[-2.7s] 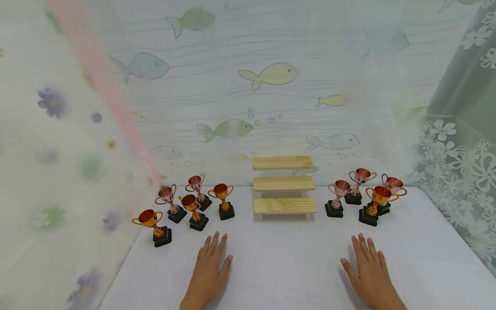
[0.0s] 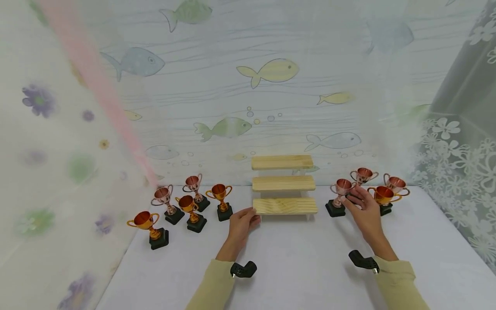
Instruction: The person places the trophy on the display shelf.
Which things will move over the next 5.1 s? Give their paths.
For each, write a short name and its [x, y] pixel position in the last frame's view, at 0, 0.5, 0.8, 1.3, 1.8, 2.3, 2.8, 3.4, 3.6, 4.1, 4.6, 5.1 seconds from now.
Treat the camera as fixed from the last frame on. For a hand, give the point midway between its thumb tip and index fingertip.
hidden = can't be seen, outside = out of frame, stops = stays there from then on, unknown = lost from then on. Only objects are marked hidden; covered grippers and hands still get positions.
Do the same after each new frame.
small rose-gold trophy with black base: [339, 198] [338, 198] [339, 198] [341, 200] [340, 200] [340, 203] [338, 202] [332, 195] [327, 190] [314, 180] [301, 172] [286, 158]
right hand: [347, 191] [344, 188] [341, 189] [339, 192] [341, 191] [340, 193] [340, 192] [333, 185] [328, 181] [315, 171] [302, 162] [285, 147]

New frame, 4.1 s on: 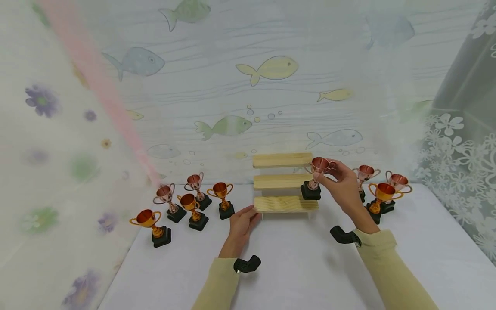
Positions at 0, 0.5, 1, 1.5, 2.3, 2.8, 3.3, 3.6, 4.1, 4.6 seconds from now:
small rose-gold trophy with black base: [315, 178] [302, 170] [287, 156] [267, 145] [261, 144] stops
right hand: [316, 168] [303, 160] [286, 145] [266, 134] [258, 135] [270, 145] [298, 187] [350, 205] [420, 210] [398, 204]

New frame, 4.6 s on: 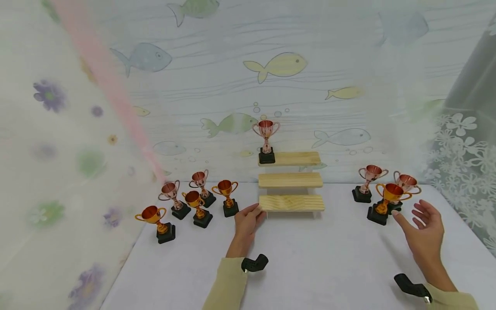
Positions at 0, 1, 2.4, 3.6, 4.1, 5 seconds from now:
small gold trophy with black base: [385, 203] [385, 202] [371, 201] [333, 174] [316, 155] [292, 140]
right hand: [407, 205] [395, 194] [374, 192] [335, 165] [318, 145] [291, 130]

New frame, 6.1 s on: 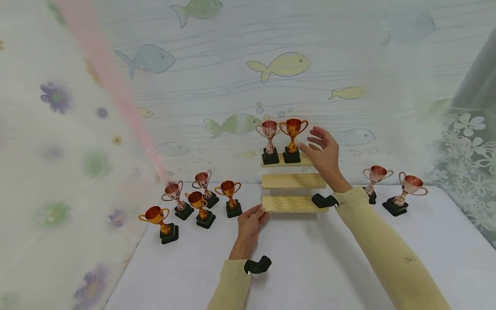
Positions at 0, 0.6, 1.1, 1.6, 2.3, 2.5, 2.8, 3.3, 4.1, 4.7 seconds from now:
small rose-gold trophy with black base: [403, 195] [403, 195] [403, 195] [403, 195] [404, 197] [405, 197] [406, 198] [412, 200] [406, 199] [369, 199]
right hand: [303, 135] [338, 165] [400, 180] [423, 185] [406, 183] [405, 184] [407, 186] [414, 188] [408, 188] [372, 189]

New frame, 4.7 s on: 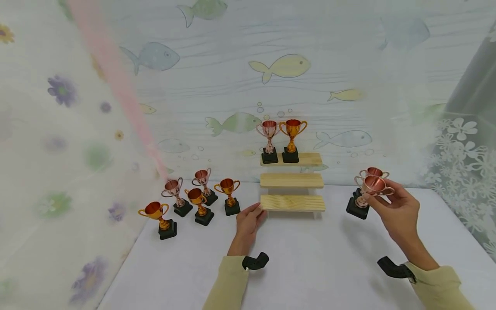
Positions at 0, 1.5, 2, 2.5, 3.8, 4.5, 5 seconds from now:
small rose-gold trophy with black base: [365, 197] [324, 145] [315, 141] stops
small rose-gold trophy with black base: [370, 177] [370, 177] [370, 177] [370, 177] [370, 177] [370, 177] [375, 186]
right hand: [368, 188] [325, 135] [316, 130] [315, 132] [355, 158] [376, 169] [372, 175]

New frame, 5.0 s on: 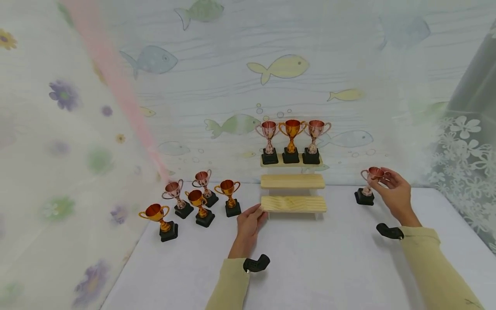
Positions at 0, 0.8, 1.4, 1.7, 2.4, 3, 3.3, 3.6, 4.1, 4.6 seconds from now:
small rose-gold trophy with black base: [370, 186] [369, 189] [356, 187] [340, 184] [309, 169] [315, 165] stops
left hand: [259, 206] [259, 206] [259, 206] [259, 206] [259, 206] [259, 206] [259, 206] [259, 206] [259, 206] [244, 217]
right hand: [373, 175] [371, 177] [358, 177] [340, 172] [311, 160] [316, 154] [316, 153] [315, 153] [326, 162] [340, 184]

